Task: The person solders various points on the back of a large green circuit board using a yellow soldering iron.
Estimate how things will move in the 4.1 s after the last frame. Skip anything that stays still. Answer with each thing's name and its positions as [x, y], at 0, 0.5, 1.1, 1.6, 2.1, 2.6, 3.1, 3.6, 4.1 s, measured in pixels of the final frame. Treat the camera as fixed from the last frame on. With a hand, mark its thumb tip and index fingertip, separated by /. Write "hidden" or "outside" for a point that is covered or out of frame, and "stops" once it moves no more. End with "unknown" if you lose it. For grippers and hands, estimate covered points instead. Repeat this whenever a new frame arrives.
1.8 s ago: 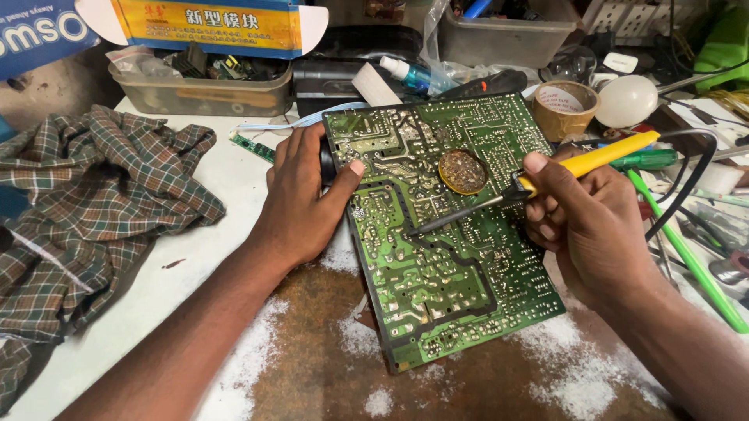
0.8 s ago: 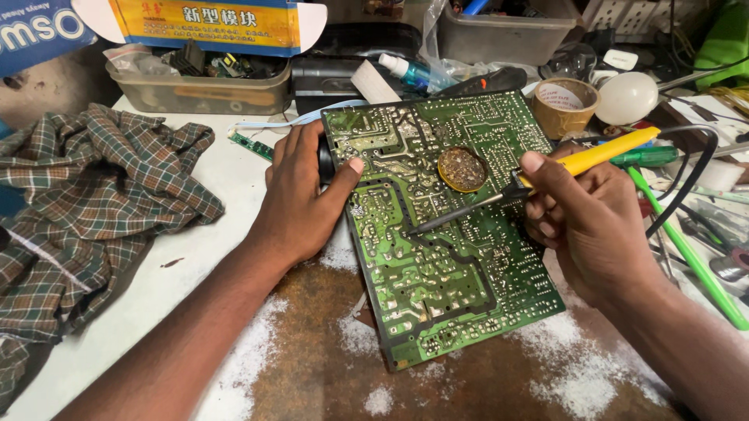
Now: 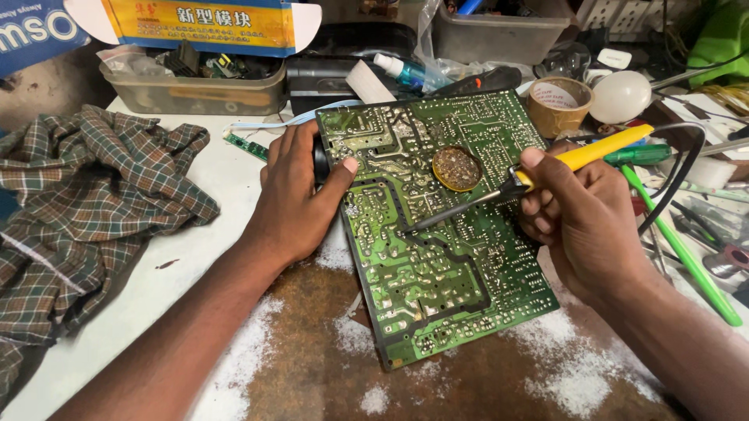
yellow soldering iron: [545, 171] [544, 172] [544, 172] [540, 170] [561, 165] [559, 170] [566, 194] [563, 174] [564, 175]
right hand: [534, 159]/[556, 193] [529, 163]/[551, 192] [529, 162]/[552, 193] [527, 163]/[545, 190] [558, 146]/[578, 184] [550, 157]/[572, 185] [548, 184]/[565, 191] [543, 166]/[559, 179] [546, 168]/[560, 177]

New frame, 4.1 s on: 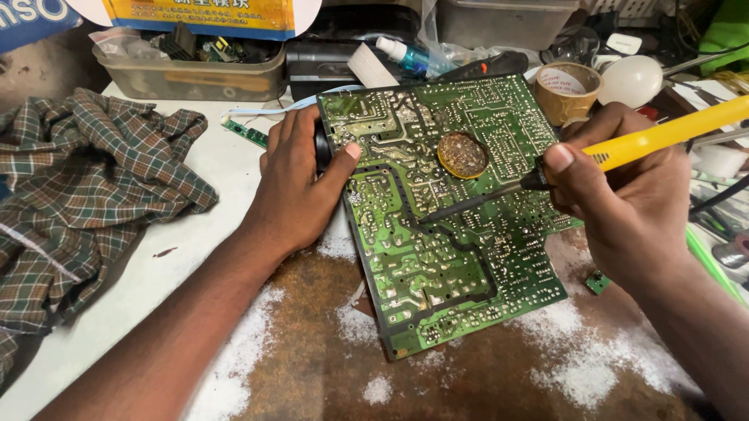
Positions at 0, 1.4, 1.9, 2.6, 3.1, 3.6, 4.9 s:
yellow soldering iron: [576, 164] [575, 185] [574, 175] [575, 178] [580, 175] [575, 177] [613, 143]
right hand: [557, 156]/[571, 166] [553, 174]/[575, 174] [551, 163]/[570, 169] [552, 166]/[575, 174] [554, 162]/[577, 166] [547, 168]/[570, 171] [610, 88]/[637, 154]

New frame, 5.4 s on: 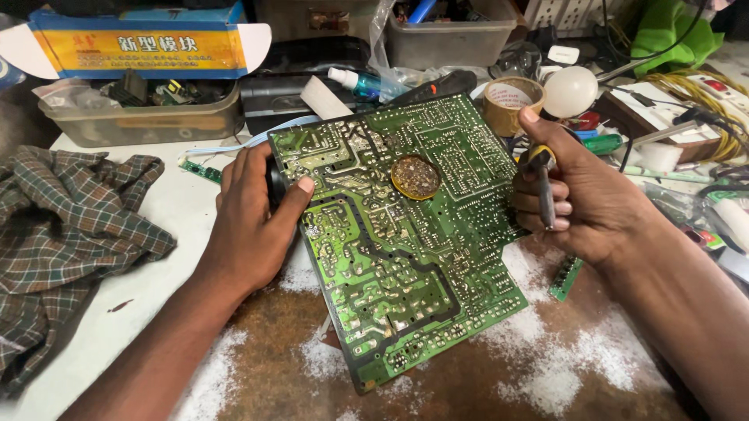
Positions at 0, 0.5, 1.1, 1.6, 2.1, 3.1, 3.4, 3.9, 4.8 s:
yellow soldering iron: [540, 163] [541, 162] [542, 160] [558, 121] [557, 124] [538, 202] [531, 204] [527, 205] [527, 215]
right hand: [528, 113]/[563, 170] [529, 113]/[562, 169] [533, 110]/[555, 157] [539, 110]/[537, 141] [536, 115]/[537, 143] [533, 175]/[541, 196] [524, 176]/[530, 199] [512, 177]/[525, 197] [509, 190]/[524, 207]

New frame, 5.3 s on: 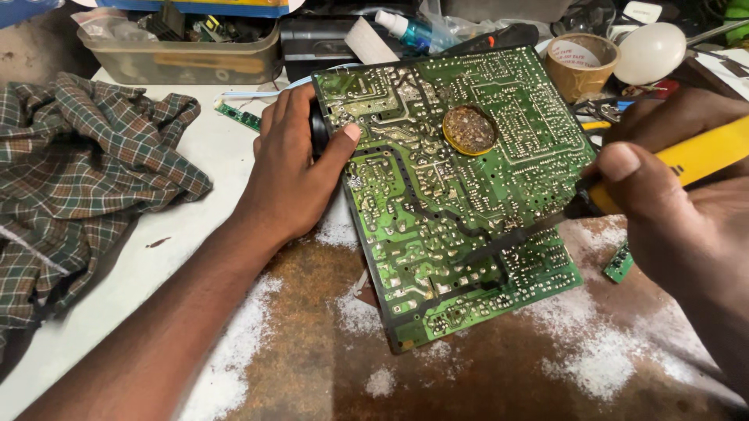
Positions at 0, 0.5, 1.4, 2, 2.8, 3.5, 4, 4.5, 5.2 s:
yellow soldering iron: [618, 189] [619, 191] [610, 185] [619, 185] [616, 184] [610, 189] [610, 187] [606, 171] [608, 181]
right hand: [611, 154]/[617, 173] [615, 160]/[621, 174] [603, 153]/[612, 175] [617, 150]/[627, 170] [615, 149]/[624, 162] [597, 153]/[615, 178] [596, 152]/[623, 183] [590, 139]/[618, 175] [597, 149]/[619, 180]

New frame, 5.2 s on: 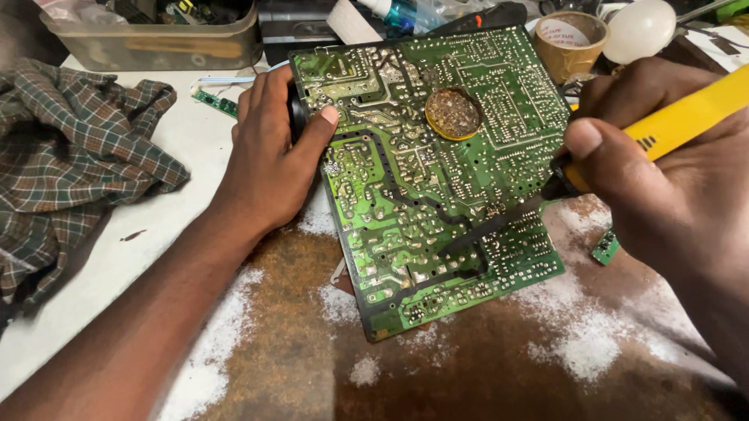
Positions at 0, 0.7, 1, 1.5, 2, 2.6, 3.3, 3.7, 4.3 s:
yellow soldering iron: [592, 165] [597, 173] [595, 173] [597, 172] [597, 170] [596, 166] [595, 167] [596, 166] [599, 187]
right hand: [580, 132]/[604, 164] [582, 136]/[601, 164] [583, 136]/[602, 167] [585, 136]/[602, 168] [586, 136]/[606, 162] [586, 133]/[602, 159] [587, 131]/[601, 153] [587, 132]/[605, 157] [593, 156]/[612, 158]

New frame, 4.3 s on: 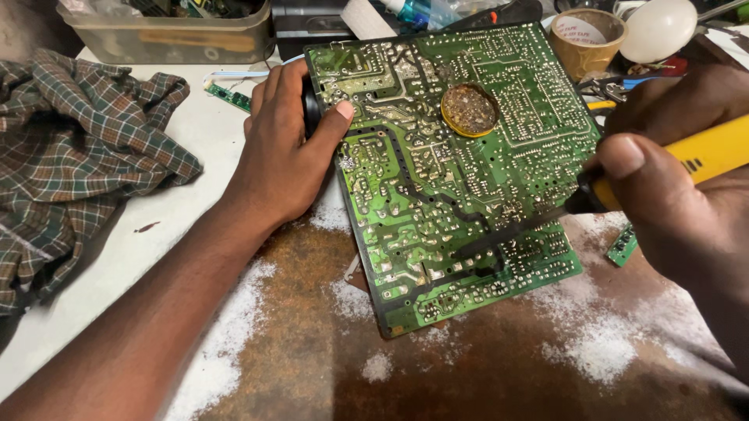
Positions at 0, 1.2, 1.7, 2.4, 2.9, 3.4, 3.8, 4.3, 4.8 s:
right hand: [617, 153]/[634, 156] [617, 142]/[635, 151] [628, 158]/[647, 157] [630, 155]/[642, 151] [634, 154]/[643, 147] [632, 151]/[646, 144] [633, 150]/[651, 145] [637, 156]/[647, 149] [633, 152]/[648, 151]

